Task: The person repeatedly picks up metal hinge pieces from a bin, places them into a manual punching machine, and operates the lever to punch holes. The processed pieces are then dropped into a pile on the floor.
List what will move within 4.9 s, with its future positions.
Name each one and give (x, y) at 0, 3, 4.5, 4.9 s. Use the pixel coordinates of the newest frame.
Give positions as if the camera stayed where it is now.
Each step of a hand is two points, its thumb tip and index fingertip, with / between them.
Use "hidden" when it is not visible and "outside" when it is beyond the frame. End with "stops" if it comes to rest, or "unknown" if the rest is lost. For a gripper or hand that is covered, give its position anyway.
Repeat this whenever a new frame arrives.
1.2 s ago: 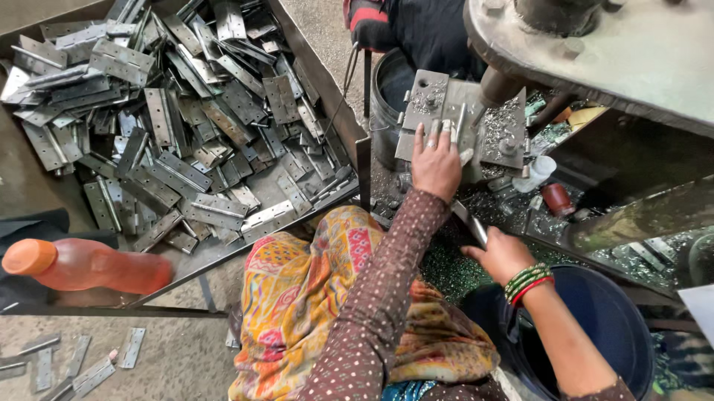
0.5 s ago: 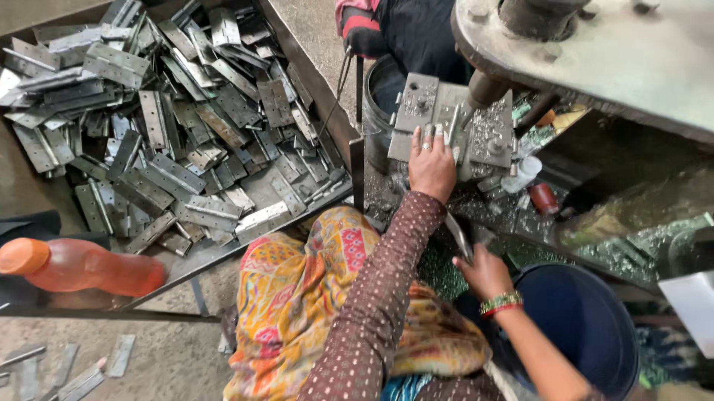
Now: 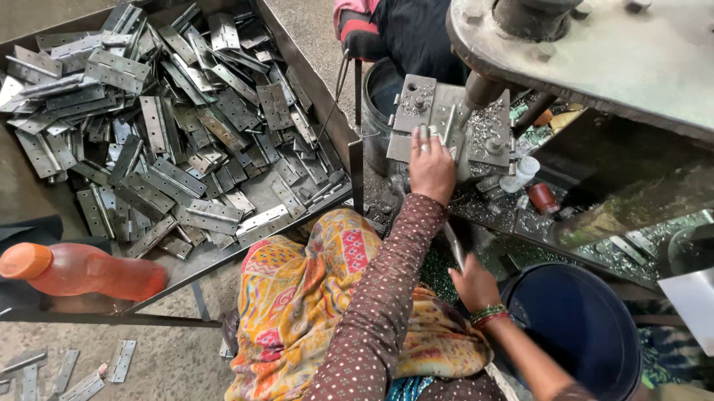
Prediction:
metal machine lever: (454, 245) (484, 223) (468, 242) (466, 246)
steel hinge: (448, 126) (463, 93) (463, 93) hidden
steel hinge: hidden (401, 137) (460, 146) (463, 131)
left hand: (443, 150)/(436, 141) (400, 164)/(394, 160) (455, 171)/(452, 160) (456, 154)/(453, 147)
right hand: (450, 262)/(467, 258) (478, 222)/(493, 214) (467, 267)/(488, 252) (461, 271)/(482, 260)

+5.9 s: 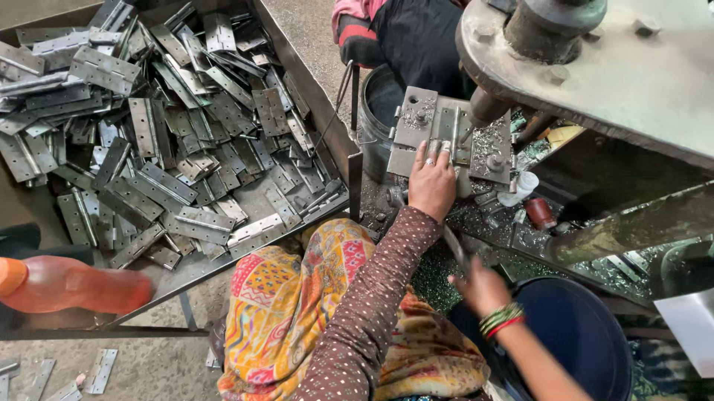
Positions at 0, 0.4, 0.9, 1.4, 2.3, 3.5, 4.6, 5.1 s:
steel hinge: (453, 134) (454, 121) (451, 123) (466, 211) (453, 160) (446, 139) (455, 120) (456, 122)
left hand: (448, 173)/(444, 165) (448, 156)/(444, 153) (448, 159)/(443, 158) (458, 216)/(457, 208) (451, 181)/(445, 166) (442, 165)/(435, 158) (449, 149)/(444, 147) (450, 149)/(445, 146)
right hand: (449, 279)/(472, 270) (457, 266)/(481, 258) (460, 253)/(483, 249) (503, 233)/(521, 224) (463, 265)/(477, 250) (451, 275)/(470, 263) (453, 276)/(474, 273) (453, 277)/(473, 272)

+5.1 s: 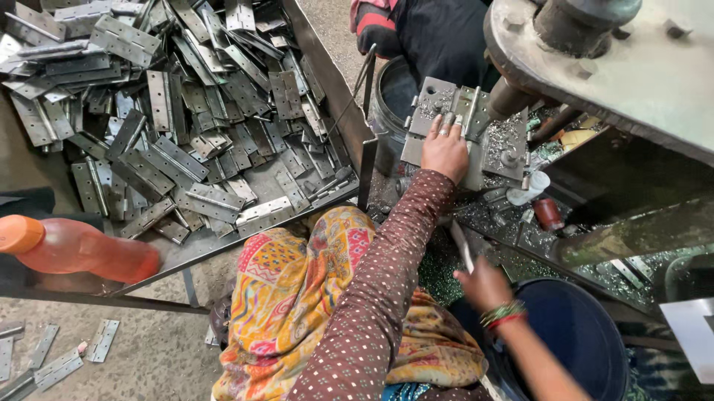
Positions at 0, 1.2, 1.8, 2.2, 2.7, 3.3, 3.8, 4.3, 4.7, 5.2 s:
metal machine lever: (462, 244) (475, 228) (462, 227) (465, 233) (456, 247) (455, 251) (459, 236) (466, 238) (455, 239) (451, 254)
steel hinge: (211, 202) (155, 205) (204, 177) (432, 152) (461, 156) (466, 131) (470, 119) (470, 115) (457, 119) (465, 117)
left hand: (462, 141)/(457, 138) (211, 204)/(173, 200) (231, 189)/(184, 189) (443, 177)/(427, 157) (459, 169)/(451, 155) (460, 157)/(452, 151) (463, 151)/(459, 145) (460, 148)/(459, 145) (450, 144)/(445, 148) (450, 144)/(448, 144)
right hand: (456, 269)/(476, 266) (491, 244)/(514, 241) (475, 248)/(488, 239) (465, 250)/(479, 238) (454, 273)/(470, 264) (451, 276)/(473, 267) (454, 272)/(475, 263) (455, 268)/(480, 266) (450, 263)/(474, 261) (443, 275)/(462, 278)

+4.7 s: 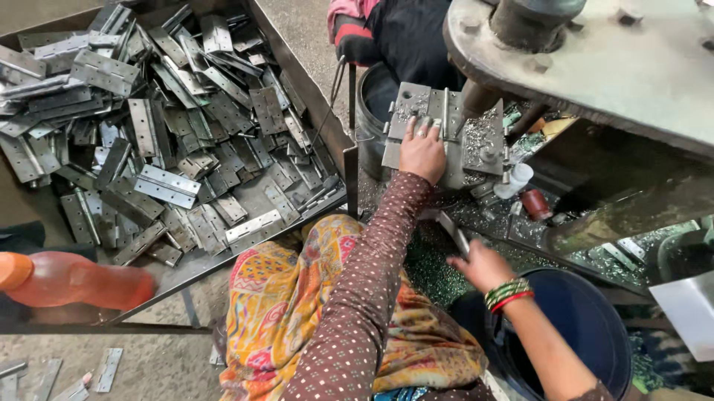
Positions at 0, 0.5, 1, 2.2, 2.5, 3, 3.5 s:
metal machine lever: (455, 234) (453, 249) (473, 241) (457, 241) (457, 220) (455, 239) (455, 241)
steel hinge: (444, 115) (451, 112) (451, 190) (449, 149) (444, 144) (446, 151) (447, 133)
left hand: (442, 141)/(437, 144) (441, 140)/(440, 141) (442, 209)/(444, 198) (447, 169)/(440, 156) (441, 167)/(433, 152) (443, 169)/(436, 161) (442, 160)/(435, 154)
right hand: (453, 257)/(476, 254) (447, 270)/(466, 272) (492, 220)/(509, 208) (451, 264)/(472, 250) (454, 248)/(475, 239) (455, 259)/(476, 254) (451, 266)/(473, 257)

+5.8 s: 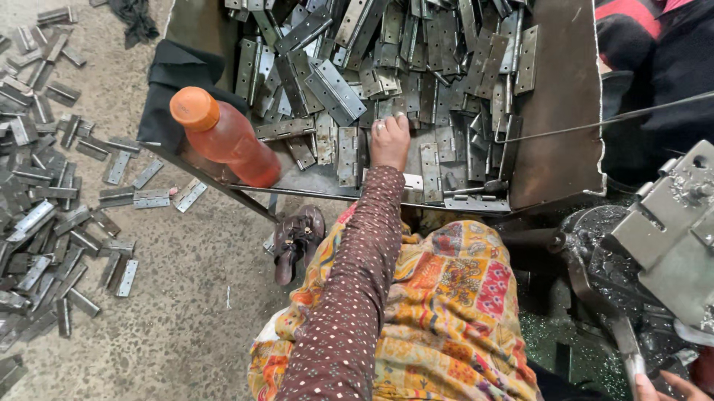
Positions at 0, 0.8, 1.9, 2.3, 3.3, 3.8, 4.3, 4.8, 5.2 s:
metal machine lever: (625, 338) hidden (622, 336) (623, 334) (642, 348) (575, 335) (566, 337) (582, 335) (596, 328)
bluish steel hinge: (336, 91) (340, 82) (360, 86) (534, 170) (694, 261) (692, 254) (690, 245) (707, 228) outside
left hand: (394, 125)/(394, 115) (371, 113)/(344, 93) (344, 99)/(351, 85) (520, 161)/(533, 159) (688, 284)/(685, 254) (669, 279)/(667, 263) (663, 263)/(663, 247) (676, 258)/(678, 240) (678, 246)/(668, 237)

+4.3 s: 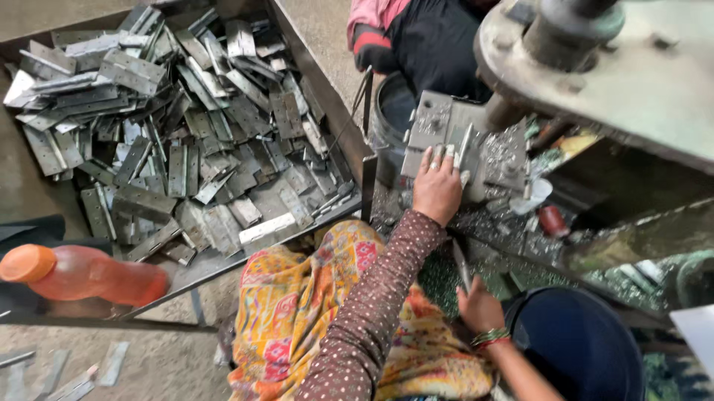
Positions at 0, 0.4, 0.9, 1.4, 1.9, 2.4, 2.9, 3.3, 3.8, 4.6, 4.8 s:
metal machine lever: (461, 263) (464, 254) (468, 242) (466, 237) (482, 254) (482, 254) (466, 260) (472, 237) (471, 242) (460, 264) (471, 258)
bluish steel hinge: (462, 149) (467, 132) (467, 122) (458, 147) (477, 174) (448, 151) (466, 157) (461, 147) (466, 142) (467, 124) (468, 113)
left hand: (454, 171)/(450, 161) (464, 162)/(460, 150) (460, 154)/(456, 151) (459, 182)/(453, 174) (488, 181)/(484, 176) (437, 173)/(436, 157) (459, 183)/(455, 173) (461, 172)/(452, 165) (460, 169)/(458, 157) (468, 150)/(462, 145) (457, 162)/(456, 152)
right hand: (457, 285)/(475, 280) (461, 280)/(481, 273) (464, 276)/(487, 270) (480, 247)/(502, 237) (512, 238)/(536, 227) (504, 240)/(525, 229) (459, 281)/(484, 266) (467, 272)/(492, 259) (463, 274)/(491, 258) (455, 284)/(473, 281) (460, 277)/(477, 278)

